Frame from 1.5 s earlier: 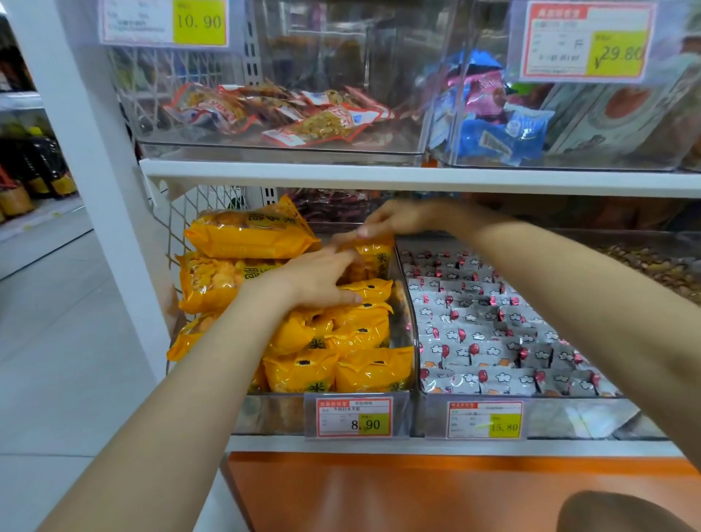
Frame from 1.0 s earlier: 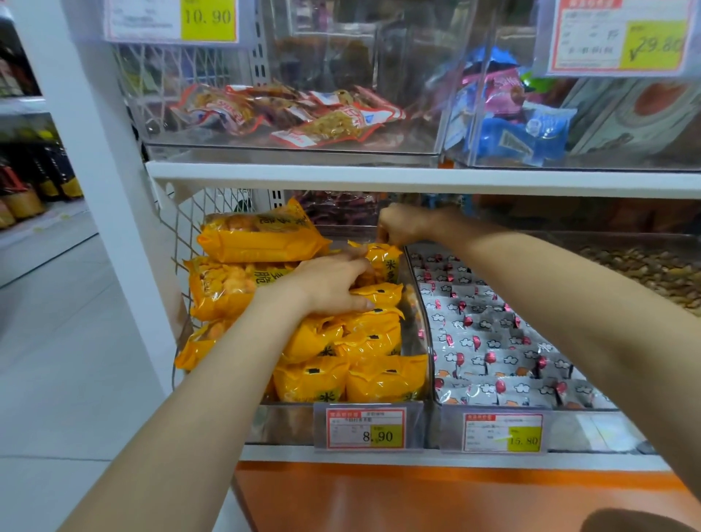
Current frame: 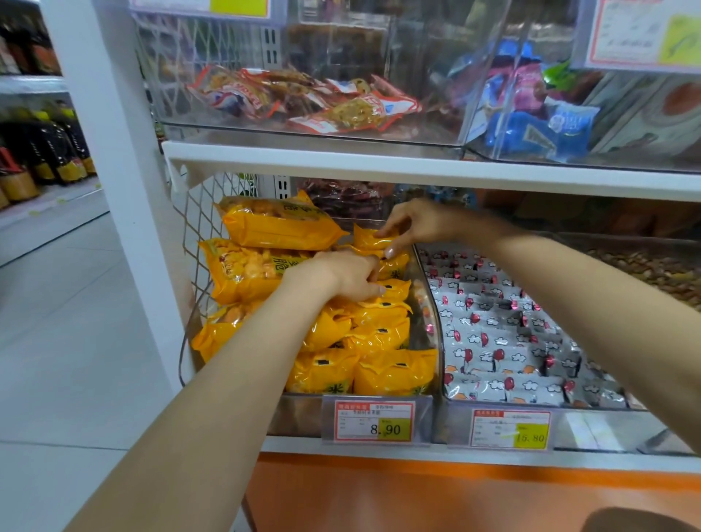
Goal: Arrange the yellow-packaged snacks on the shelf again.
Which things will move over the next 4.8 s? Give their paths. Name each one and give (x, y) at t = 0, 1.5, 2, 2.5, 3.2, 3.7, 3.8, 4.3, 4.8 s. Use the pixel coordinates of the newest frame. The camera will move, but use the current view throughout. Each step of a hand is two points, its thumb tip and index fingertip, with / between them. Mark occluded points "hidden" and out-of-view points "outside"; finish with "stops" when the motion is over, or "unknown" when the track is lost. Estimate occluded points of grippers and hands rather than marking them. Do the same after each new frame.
yellow snack packet: (380, 250) (377, 257) (384, 265) (384, 265) hidden hidden hidden hidden hidden
yellow snack packet: (395, 373) (395, 373) (391, 374) (400, 358) (387, 260) (377, 245) (380, 257) stops
left hand: (384, 287)/(371, 277) (361, 379)/(367, 318) (365, 352)/(372, 299) (358, 346)/(361, 312) (360, 348)/(360, 315) (366, 350)/(365, 316) (370, 352)/(366, 322) (364, 367)/(364, 324) (360, 367)/(350, 330)
right hand: (384, 253)/(375, 235) (387, 261)/(384, 256) (397, 383)/(398, 343) (428, 313)/(436, 315) (376, 217)/(383, 203) (382, 268)/(371, 213) (378, 272)/(371, 222) (386, 346)/(378, 321) (385, 369)/(403, 328)

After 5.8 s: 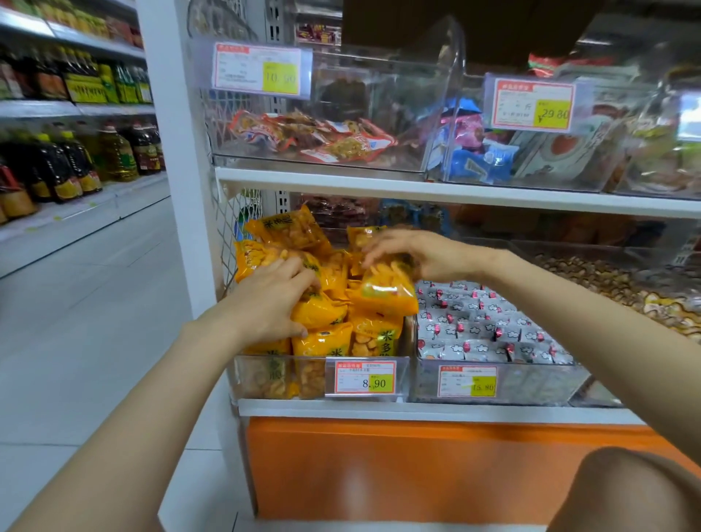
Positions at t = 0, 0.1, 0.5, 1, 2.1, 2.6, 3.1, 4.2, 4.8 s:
yellow snack packet: (319, 310) (319, 310) (322, 297) (332, 251) (378, 242) (385, 225) (401, 230) (389, 239) (384, 242)
yellow snack packet: (263, 258) (263, 258) (263, 258) hidden (307, 276) (311, 271) (331, 268) (325, 257) (334, 249)
left hand: (317, 330)/(326, 277) (316, 328)/(325, 275) (321, 310)/(323, 264) (348, 250)/(336, 216) (290, 296)/(280, 249) (308, 294)/(292, 243) (328, 294)/(314, 238) (328, 279)/(300, 240) (337, 273)/(311, 229)
right hand: (393, 276)/(361, 264) (393, 273)/(356, 269) (385, 312)/(368, 285) (364, 269)/(360, 240) (368, 265)/(396, 226) (378, 238)/(396, 213) (386, 243)/(409, 218) (388, 257)/(385, 227) (383, 260)/(380, 231)

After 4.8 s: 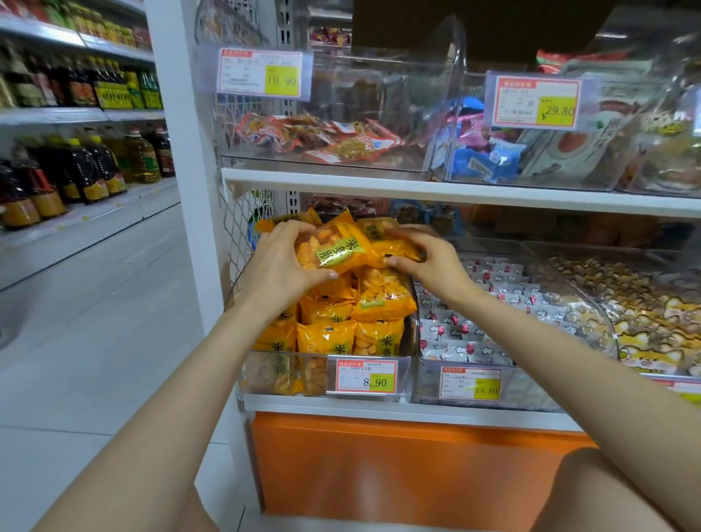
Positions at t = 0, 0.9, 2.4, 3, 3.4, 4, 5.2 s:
yellow snack packet: (336, 248) (420, 256) (436, 277) (450, 277) (458, 277) (461, 270) (450, 267)
yellow snack packet: (285, 224) (302, 229) (278, 212) (285, 242) (265, 251) (265, 251) (271, 222)
yellow snack packet: hidden (330, 275) (330, 275) (330, 275) (337, 277) (335, 274) (306, 280)
left hand: (340, 273)/(315, 229) (326, 271)/(312, 226) (280, 240)/(276, 211) (280, 256)/(269, 236) (342, 274)/(323, 234) (357, 278)/(321, 242) (302, 251)/(286, 214)
right hand: (387, 260)/(385, 230) (430, 251)/(431, 261) (455, 268)/(435, 278) (467, 265)/(458, 280) (472, 265)/(464, 280) (470, 259)/(461, 275) (481, 256)/(442, 268)

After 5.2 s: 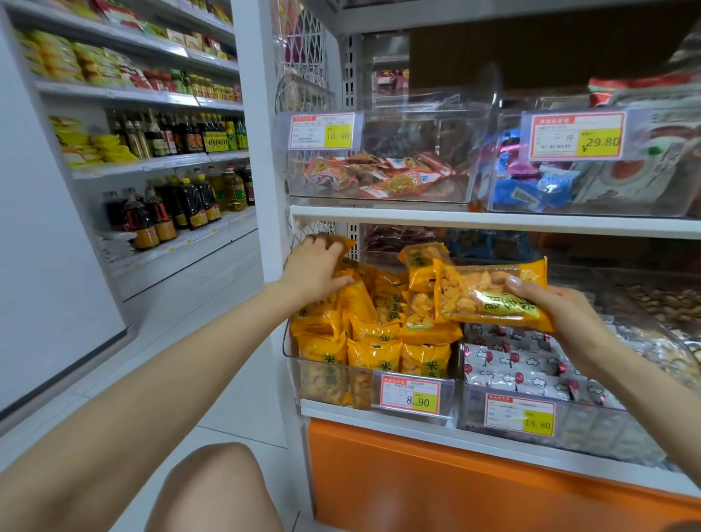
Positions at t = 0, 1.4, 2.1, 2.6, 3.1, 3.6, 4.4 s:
yellow snack packet: (492, 293) (344, 288) (385, 260) (382, 260) (383, 277) (384, 281) (390, 278)
yellow snack packet: (356, 299) (356, 299) (356, 299) (356, 299) (356, 299) (356, 299) (370, 295)
left hand: (354, 274)/(343, 241) (337, 291)/(328, 294) (358, 293)/(330, 259) (364, 306)/(352, 278) (372, 307)/(370, 276) (370, 305)/(360, 274) (367, 313)/(370, 280)
right hand: (517, 284)/(487, 294) (425, 262)/(439, 242) (398, 270)/(408, 238) (386, 260)/(395, 227) (384, 282)/(384, 257) (381, 284)/(384, 261) (383, 276)/(374, 244)

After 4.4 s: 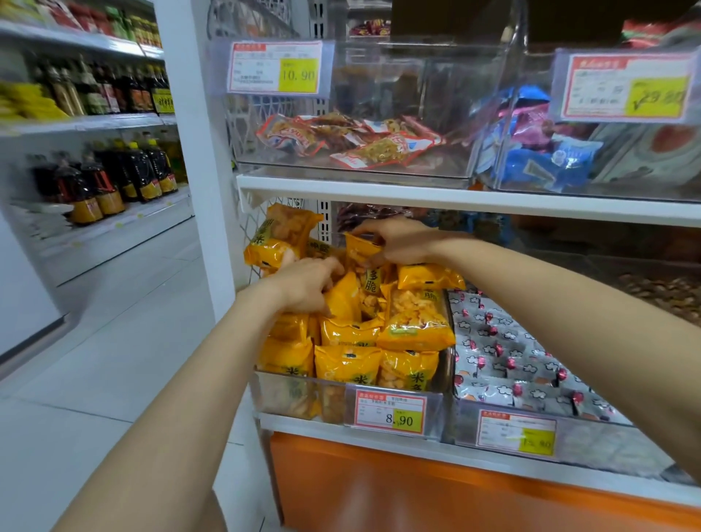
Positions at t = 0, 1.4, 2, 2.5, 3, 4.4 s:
yellow snack packet: (343, 296) (347, 299) (321, 278) (316, 262) (347, 269) (341, 292)
left hand: (339, 310)/(342, 269) (361, 304)/(356, 265) (341, 267)/(317, 233) (325, 251)/(300, 248) (341, 290)/(323, 252) (332, 315)/(328, 316)
right hand: (358, 264)/(347, 226) (366, 263)/(353, 243) (371, 260)/(353, 258) (367, 241)/(351, 238) (357, 262)/(346, 240) (365, 286)/(355, 271)

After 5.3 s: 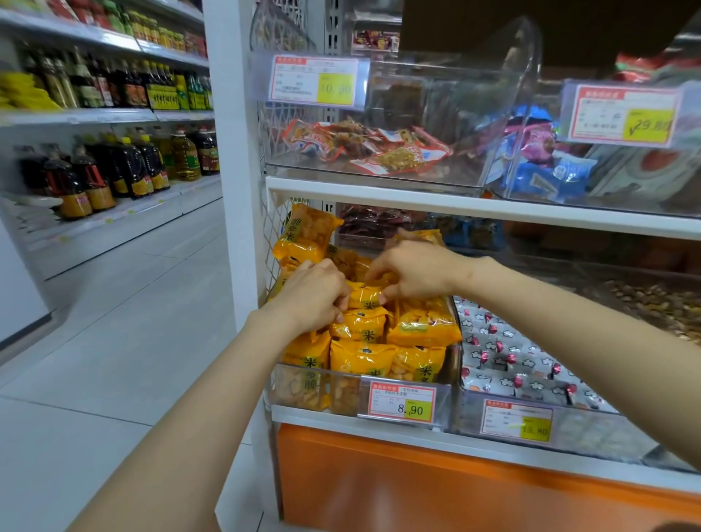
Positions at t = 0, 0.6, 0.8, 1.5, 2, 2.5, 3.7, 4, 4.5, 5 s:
yellow snack packet: (424, 321) (416, 324) (413, 325) (404, 328) (427, 324) (427, 324) (424, 315) (424, 316) (422, 316) (422, 324)
yellow snack packet: (425, 240) (425, 240) (425, 240) (425, 240) (419, 255) (398, 273) (426, 259) stops
yellow snack packet: (353, 263) (353, 263) (353, 263) (353, 263) (353, 263) hidden (388, 260) (390, 263) (392, 265) (383, 268)
left hand: (348, 309)/(348, 305) (352, 322)/(368, 274) (352, 309)/(364, 268) (364, 313)/(375, 293) (363, 293)/(369, 278) (384, 288)/(366, 226) (366, 268)/(376, 241) (367, 276)/(392, 248) (379, 273)/(380, 254) (368, 268)/(369, 232)
right hand: (374, 300)/(365, 280) (382, 373)/(390, 358) (375, 348)/(386, 344) (371, 351)/(378, 339) (403, 278)/(422, 240) (426, 295)/(409, 247) (433, 311)/(419, 294) (434, 315)/(419, 294) (427, 334)/(412, 298) (396, 298)/(403, 254)

